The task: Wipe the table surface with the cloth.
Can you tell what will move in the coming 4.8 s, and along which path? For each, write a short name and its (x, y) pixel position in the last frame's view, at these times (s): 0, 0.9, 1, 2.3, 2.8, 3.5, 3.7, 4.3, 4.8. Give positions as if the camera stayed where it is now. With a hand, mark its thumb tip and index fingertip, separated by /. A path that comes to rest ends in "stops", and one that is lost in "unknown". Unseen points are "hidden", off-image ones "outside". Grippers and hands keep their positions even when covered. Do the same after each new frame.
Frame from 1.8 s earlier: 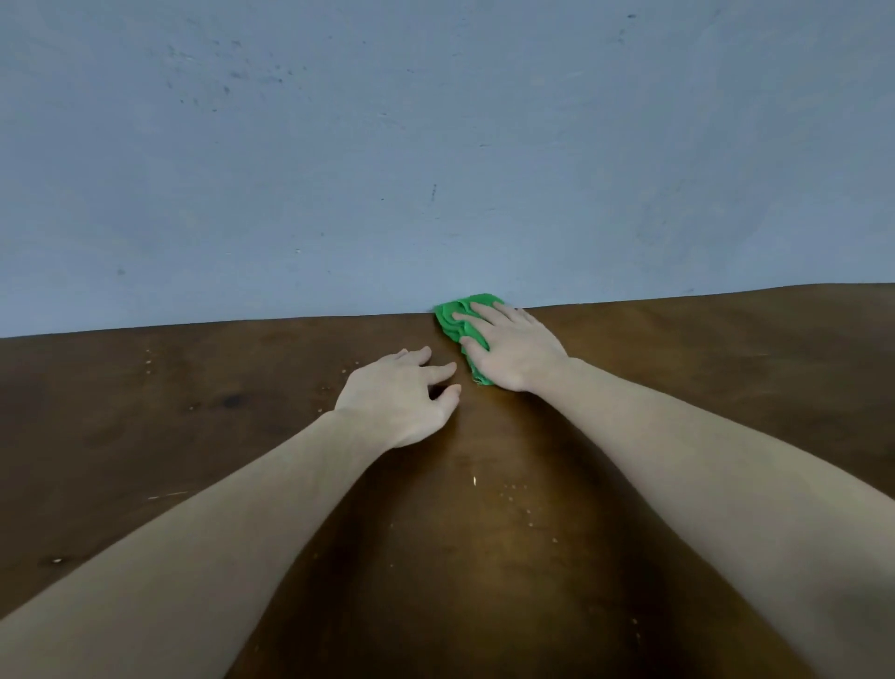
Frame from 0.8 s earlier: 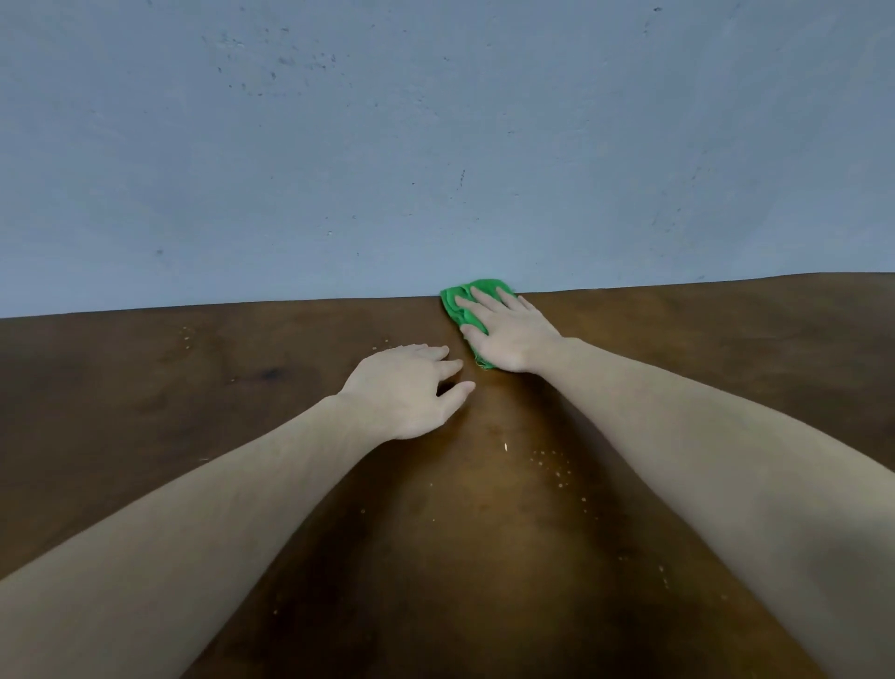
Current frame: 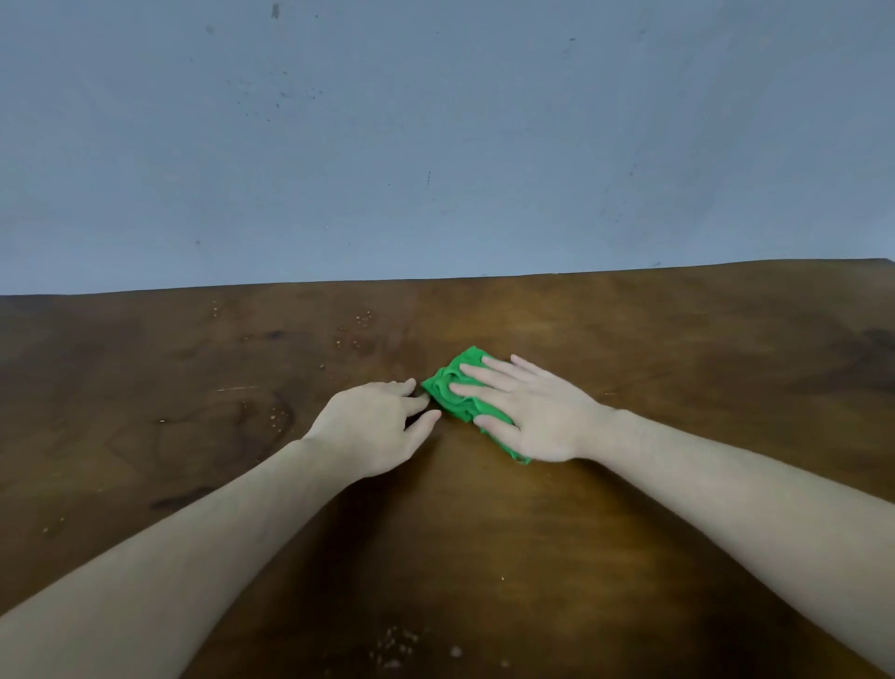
green cleaning cloth: (474, 392) (475, 385) (491, 406) (600, 464) (570, 418) (570, 613) (608, 572) outside outside
left hand: (437, 409)/(434, 393) (440, 434)/(434, 406) (446, 449)/(438, 417) (465, 542)/(443, 514) (466, 538)/(444, 507) (438, 597)/(431, 531) (418, 636)/(427, 557) outside/(411, 620) outside/(424, 653)
right hand: (477, 414)/(454, 379) (462, 415)/(448, 382) (486, 440)/(466, 408) (617, 489)/(578, 450) (541, 418)/(519, 399) (562, 657)/(523, 621) (611, 591)/(576, 531) outside outside

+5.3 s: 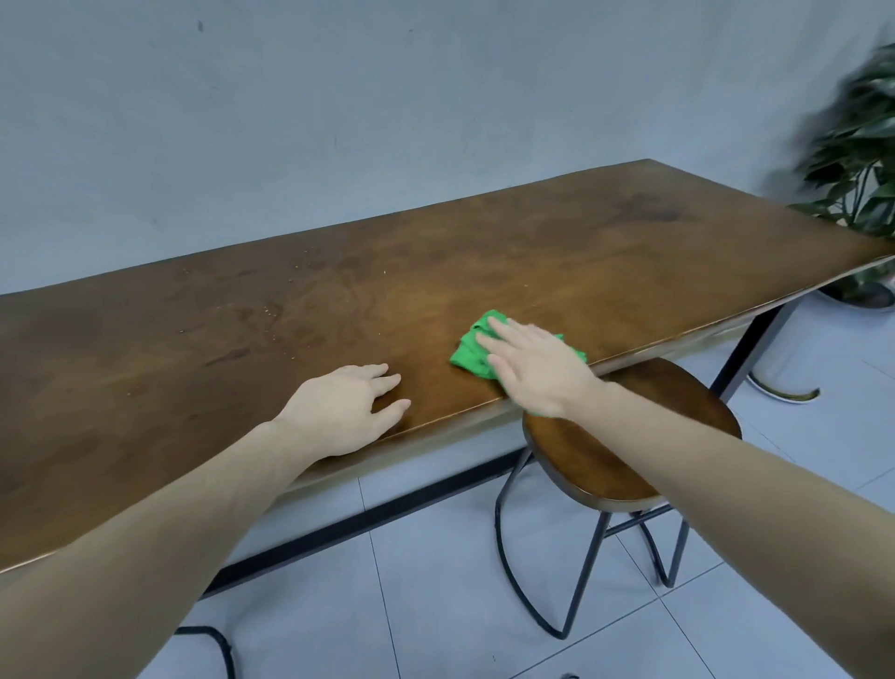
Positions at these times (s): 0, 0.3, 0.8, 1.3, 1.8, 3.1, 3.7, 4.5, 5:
green cleaning cloth: (498, 350) (447, 402) (487, 395) (387, 427) (399, 419) (307, 344) (362, 251) (366, 238) (282, 261)
left hand: (407, 397)/(402, 371) (402, 408)/(401, 375) (376, 417)/(382, 386) (315, 435)/(327, 399) (270, 439)/(288, 405) (257, 334)/(262, 319) (253, 310)/(253, 300) (254, 291)/(258, 288) (251, 289)/(257, 288)
right hand: (492, 351)/(480, 331) (456, 433)/(428, 408) (495, 418)/(467, 380) (404, 455)/(372, 416) (395, 447)/(380, 407) (294, 354)/(274, 338) (344, 242)/(341, 231) (347, 233)/(353, 225) (270, 271)/(257, 269)

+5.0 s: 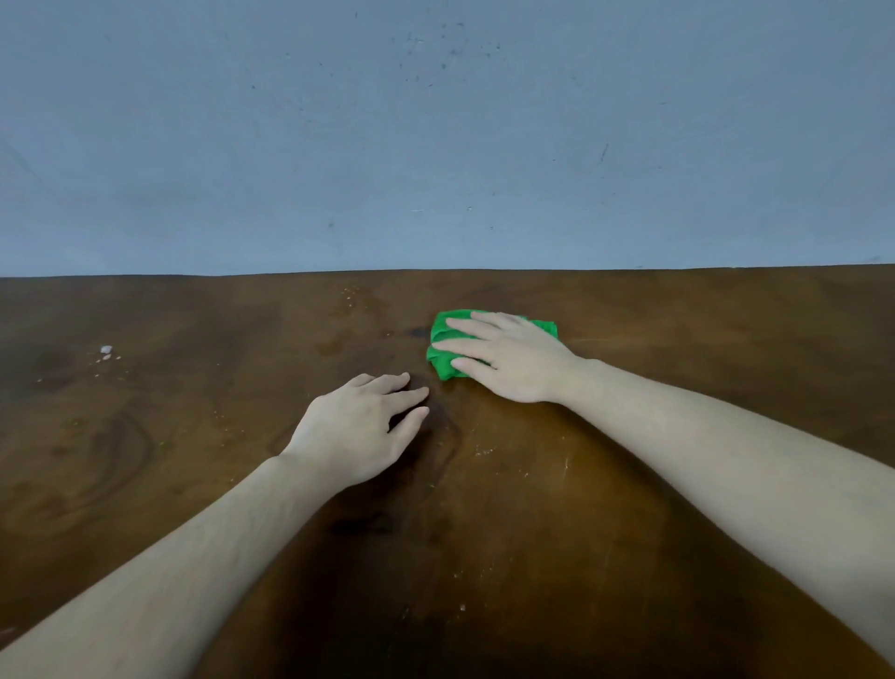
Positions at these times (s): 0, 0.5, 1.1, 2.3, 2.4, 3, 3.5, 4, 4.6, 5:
green cleaning cloth: (475, 340) (526, 282) (511, 282) (400, 609) (400, 605) (610, 364) (476, 490) outside outside outside
left hand: (427, 402)/(433, 383) (427, 402)/(432, 382) (428, 403)/(432, 386) (308, 573)/(344, 515) (309, 568)/(346, 513) (367, 465)/(389, 430) (366, 493)/(387, 453) (392, 591)/(387, 590) (437, 576)/(440, 556) (386, 507)/(400, 495)
right hand: (457, 358)/(437, 339) (505, 279)/(506, 266) (512, 286)/(497, 275) (375, 657)/(382, 593) (384, 640)/(392, 580) (611, 338)/(607, 322) (432, 521)/(431, 467) (436, 581)/(451, 556) (456, 607)/(487, 529) (461, 670)/(481, 562)

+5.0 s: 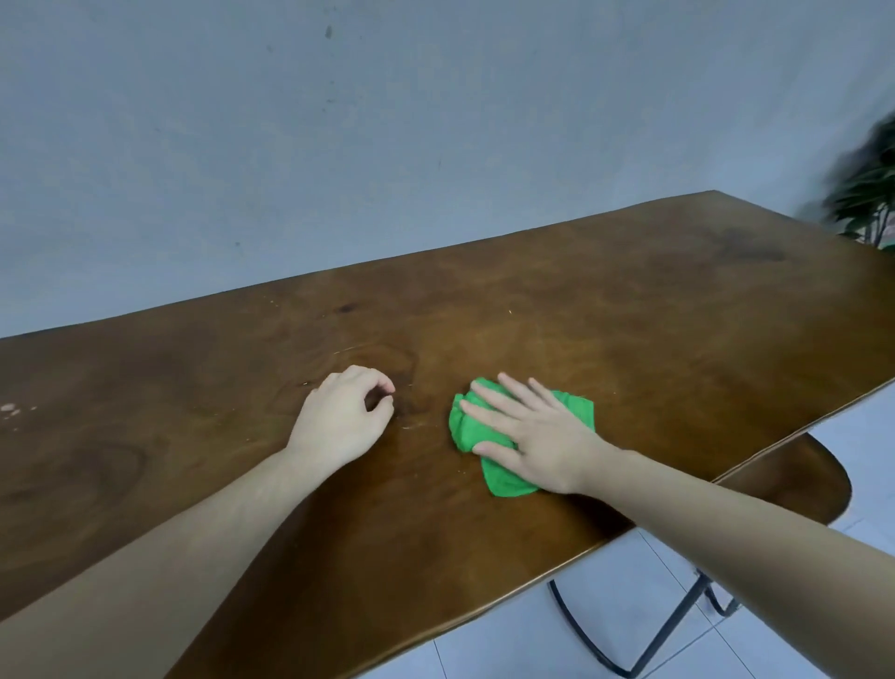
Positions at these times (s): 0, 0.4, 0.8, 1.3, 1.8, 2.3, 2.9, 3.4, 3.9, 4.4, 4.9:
green cleaning cloth: (515, 434) (510, 329) (519, 320) (401, 320) (390, 283) (412, 412) (541, 450) (441, 588) (481, 595) (302, 677) (370, 640)
left hand: (389, 393)/(393, 389) (375, 370)/(376, 356) (364, 355)/(366, 343) (347, 345)/(349, 335) (338, 353)/(340, 339) (340, 434)/(341, 403) (361, 513)/(362, 479) (335, 542)/(349, 500) (245, 631)/(276, 568) outside/(202, 614) outside/(197, 612)
right hand: (476, 441)/(461, 399) (469, 323)/(476, 300) (486, 315)/(482, 292) (383, 330)/(362, 312) (366, 284)/(358, 272) (390, 431)/(362, 406) (522, 460)/(500, 422) (402, 627)/(384, 570) (472, 621)/(432, 583) outside outside/(307, 643)

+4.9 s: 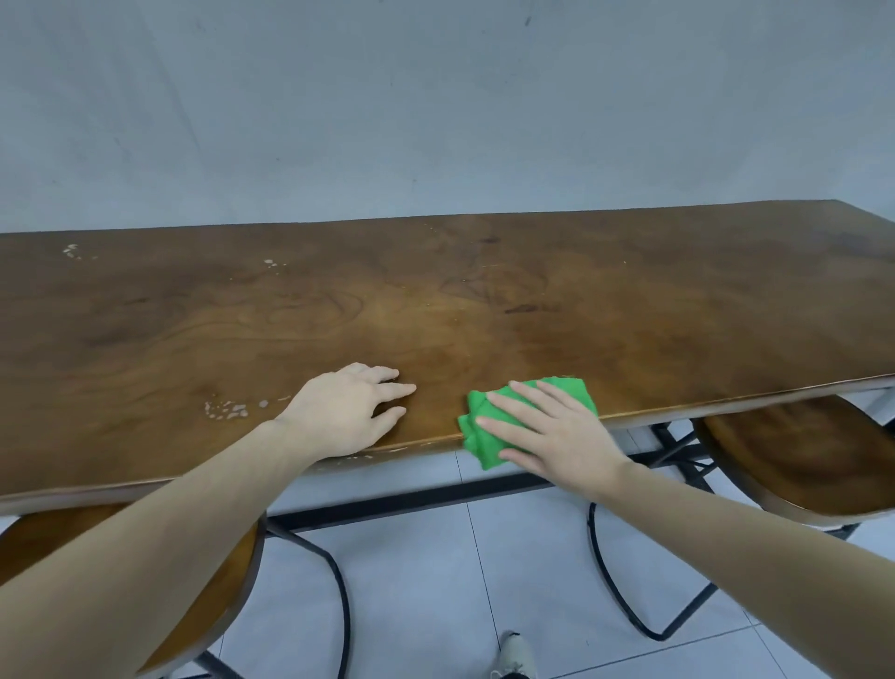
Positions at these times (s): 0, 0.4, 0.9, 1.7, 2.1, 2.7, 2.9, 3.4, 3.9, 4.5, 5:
green cleaning cloth: (523, 419) (432, 418) (505, 299) (488, 292) (443, 266) (479, 239) (451, 236) (439, 246) (429, 229) (431, 232) (369, 237)
left hand: (403, 403)/(416, 379) (388, 357)/(396, 343) (398, 312)/(402, 301) (373, 306)/(381, 296) (368, 294)/(375, 285) (370, 276)/(374, 268) (371, 270)/(375, 268) (376, 261)/(376, 260) (377, 263)/(374, 262) (379, 263)/(376, 259) (350, 279)/(351, 272)
right hand: (500, 447)/(482, 412) (429, 437)/(400, 407) (496, 286)/(485, 275) (466, 293)/(465, 280) (416, 267)/(414, 253) (456, 237)/(459, 227) (426, 233)/(428, 223) (431, 243)/(423, 239) (405, 225)/(410, 217) (413, 230)/(413, 220) (348, 241)/(344, 228)

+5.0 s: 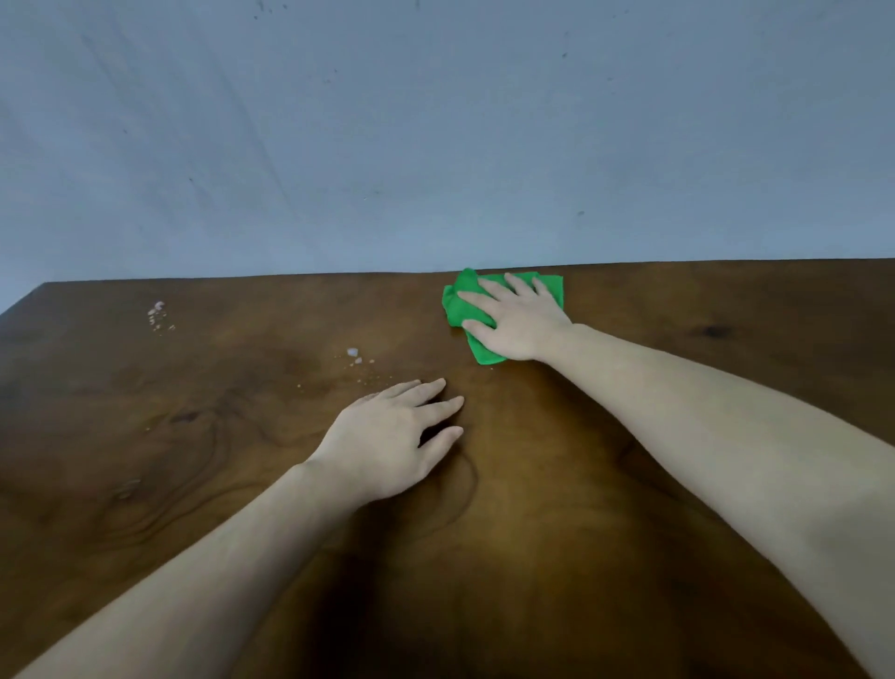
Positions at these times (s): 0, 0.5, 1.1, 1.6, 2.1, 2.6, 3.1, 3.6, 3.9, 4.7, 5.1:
green cleaning cloth: (498, 309) (491, 554) (559, 401) (502, 541) outside outside outside outside outside outside (417, 598)
left hand: (459, 426)/(464, 393) (401, 549)/(422, 492) (395, 559)/(420, 514) (399, 587)/(416, 542) outside outside outside outside outside outside outside/(182, 662)
right hand: (465, 320)/(462, 291) (448, 582)/(448, 500) (539, 393)/(541, 353) (464, 569)/(450, 503) outside outside outside outside outside outside (363, 597)/(385, 523)

